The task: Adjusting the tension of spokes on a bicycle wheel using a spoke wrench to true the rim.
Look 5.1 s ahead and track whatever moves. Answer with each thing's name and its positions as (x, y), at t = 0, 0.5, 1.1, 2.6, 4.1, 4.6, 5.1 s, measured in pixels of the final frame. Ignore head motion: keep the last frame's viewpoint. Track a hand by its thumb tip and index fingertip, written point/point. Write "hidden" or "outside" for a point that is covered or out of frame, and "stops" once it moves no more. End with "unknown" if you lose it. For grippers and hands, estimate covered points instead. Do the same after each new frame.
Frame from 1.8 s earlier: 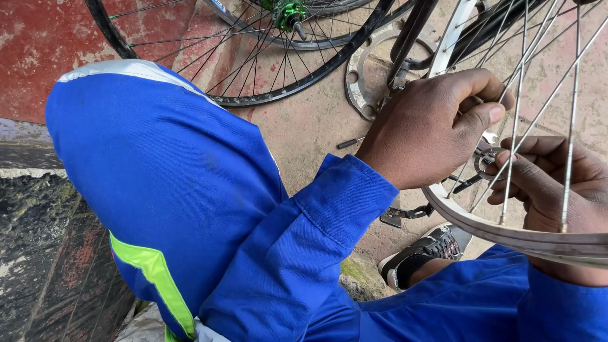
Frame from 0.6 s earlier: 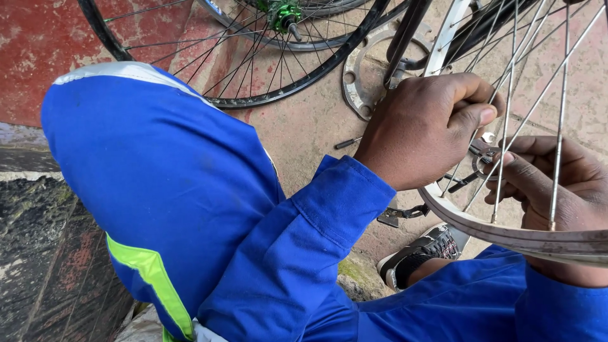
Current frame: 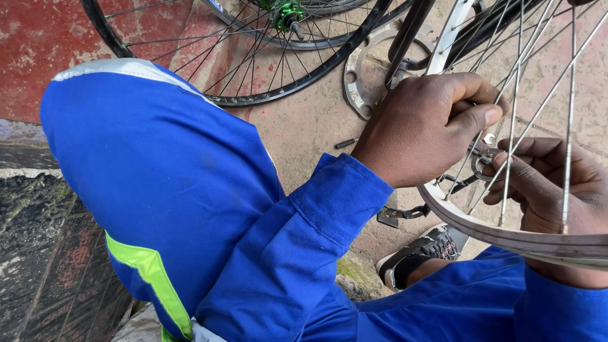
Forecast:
silver spoked bicycle wheel: (530, 109) (529, 107) (522, 105) (528, 106) (548, 113) (550, 111) (559, 116)
round metal spoke wrench: (486, 165) (479, 164) (454, 174) hidden hidden hidden hidden
left hand: (490, 112)/(492, 111) (473, 112)/(469, 104) (473, 118)/(473, 120) (473, 121)/(476, 123) (487, 124)/(453, 162) (515, 136)/(463, 168) (510, 125)/(450, 163)
right hand: (504, 156)/(511, 144) (495, 164)/(504, 146) (464, 170)/(473, 155) (464, 188)/(462, 162) (465, 192)/(465, 167) (470, 189)/(471, 185) (463, 189)/(455, 168)

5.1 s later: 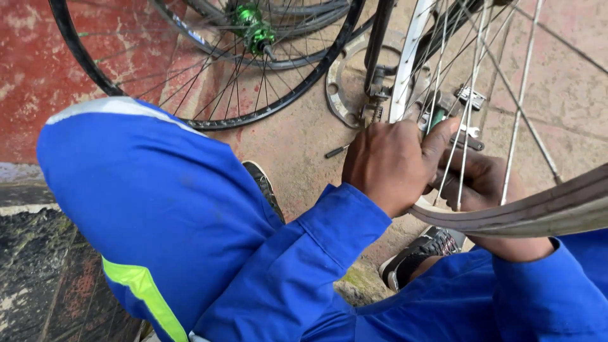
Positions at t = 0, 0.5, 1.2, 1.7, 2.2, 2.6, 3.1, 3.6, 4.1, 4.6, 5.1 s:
silver spoked bicycle wheel: (494, 109) (524, 115) (476, 113) (507, 114) (468, 81) (446, 76) (317, 84) (435, 79) (560, 104) (538, 93) (501, 89)
round metal spoke wrench: hidden hidden hidden hidden hidden (501, 142) (502, 160) (482, 162) (464, 164) (448, 166) (457, 162)
left hand: (452, 123)/(412, 162) (458, 124)/(416, 136) (433, 140)/(437, 115) (498, 103)/(465, 124) (450, 156)/(454, 134) (433, 152)/(440, 134) (343, 114)/(349, 107) (438, 156)/(457, 143) (442, 152)/(448, 140) (465, 140)/(461, 130) (474, 98)/(446, 144)
right hand: (435, 184)/(426, 166) (433, 177)/(437, 167) (425, 176)/(431, 162) (451, 176)/(454, 155) (462, 178)/(448, 164) (509, 142)/(506, 116) (507, 164)/(504, 146) (497, 173)/(487, 152) (447, 177)/(440, 161) (470, 173)/(468, 146) (480, 168)/(471, 147)

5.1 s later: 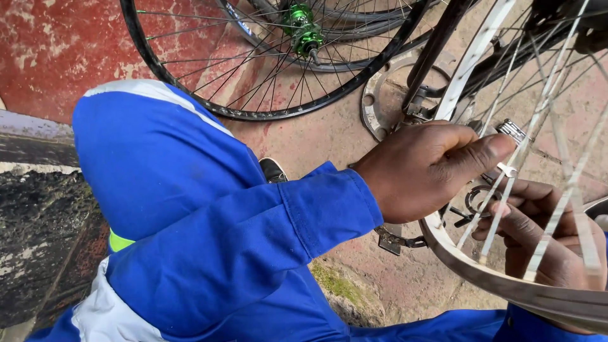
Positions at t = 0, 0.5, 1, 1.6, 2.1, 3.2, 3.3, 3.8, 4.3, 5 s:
silver spoked bicycle wheel: (532, 143) (528, 146) (529, 153) (516, 159) (518, 154) (522, 152) (522, 152) (511, 154) (492, 162) (508, 155)
round metal spoke wrench: (481, 200) (488, 204) (492, 207) (498, 207) (498, 207) (494, 206) stops
left hand: (498, 150)/(467, 185) (477, 172)/(486, 164) (446, 163)/(458, 139) (439, 144)/(455, 164) (436, 151)/(438, 149) (411, 167)/(407, 172) (412, 170)/(409, 173) (485, 143)/(486, 131) (488, 126)/(516, 143) (492, 161)/(472, 147)
right hand: (505, 211)/(499, 187) (515, 209)/(513, 187) (518, 210)/(518, 190) (522, 205)/(520, 190) (524, 210)/(518, 187) (522, 209)/(517, 192) (520, 207)/(520, 192) (523, 207)/(521, 191) (521, 206)/(515, 185) (519, 207)/(514, 189)

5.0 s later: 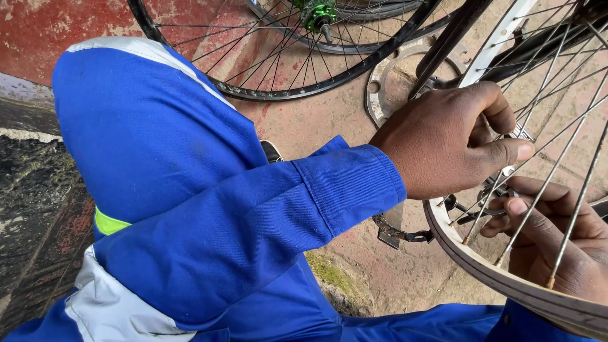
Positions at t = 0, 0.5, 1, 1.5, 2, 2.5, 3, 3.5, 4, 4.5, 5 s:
left hand: (523, 152)/(497, 135) (543, 171)/(514, 176) (580, 156)/(600, 150) (525, 145)/(476, 175) (512, 131)/(483, 147) (524, 123)/(496, 163) (535, 142)/(495, 140) (492, 145)/(487, 150) (506, 155)/(497, 154) (468, 141)/(477, 130) (474, 144)/(480, 141)

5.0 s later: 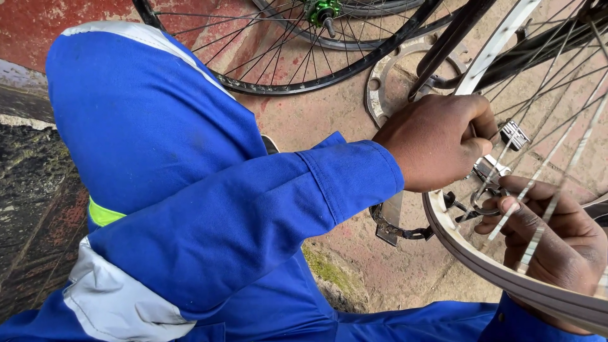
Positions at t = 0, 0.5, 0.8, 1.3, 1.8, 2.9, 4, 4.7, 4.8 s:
silver spoked bicycle wheel: (537, 147) (537, 147) (535, 145) (534, 142) (539, 139) (542, 141) (556, 141) stops
round metal spoke wrench: (487, 200) (461, 198) hidden hidden hidden hidden hidden hidden hidden
left hand: (477, 143)/(481, 140) (492, 157)/(497, 152) (488, 155)/(492, 153) (491, 158)/(495, 153) (499, 159)/(503, 156) (500, 159)/(501, 157) (501, 172)/(467, 187) (520, 179)/(480, 186) (520, 176)/(478, 188)
right hand: (515, 205)/(511, 183) (484, 196)/(494, 187) (475, 195)/(482, 178) (474, 198)/(482, 174) (478, 202)/(473, 178) (467, 211)/(474, 178) (467, 207)/(483, 175) (474, 205)/(479, 188) (470, 205)/(477, 183)

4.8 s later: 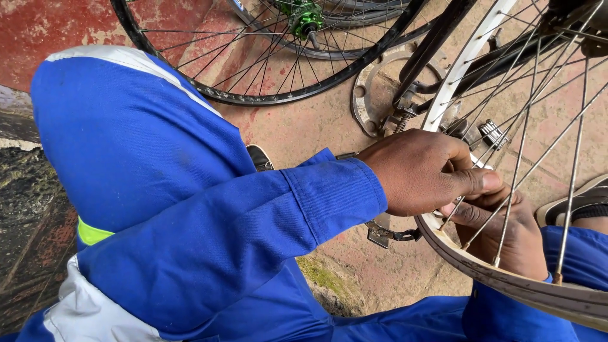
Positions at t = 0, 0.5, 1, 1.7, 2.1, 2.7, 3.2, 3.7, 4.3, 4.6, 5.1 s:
silver spoked bicycle wheel: (527, 147) (525, 146) (520, 146) (519, 136) (518, 140) (518, 140) (520, 143) (527, 148) (525, 145) (529, 142) (535, 142)
round metal spoke wrench: hidden hidden hidden (472, 203) (459, 204) (442, 205) (441, 208) hidden hidden hidden hidden
left hand: (495, 180)/(460, 190) (479, 176)/(472, 155) (490, 185)/(486, 186) (506, 155)/(484, 116) (486, 158)/(480, 141) (487, 160)/(484, 145) (490, 161)/(488, 142) (490, 159)/(489, 146) (495, 158)/(489, 150) (494, 157)/(490, 148) (513, 168)/(485, 137)
right hand: (453, 207)/(460, 186) (457, 195)/(464, 182) (474, 206)/(467, 190) (505, 200)/(508, 189) (489, 201)/(491, 185) (459, 202)/(467, 191) (461, 205)/(462, 182) (452, 215)/(454, 184) (446, 211)/(451, 186) (440, 209)/(449, 183) (450, 210)/(459, 187)

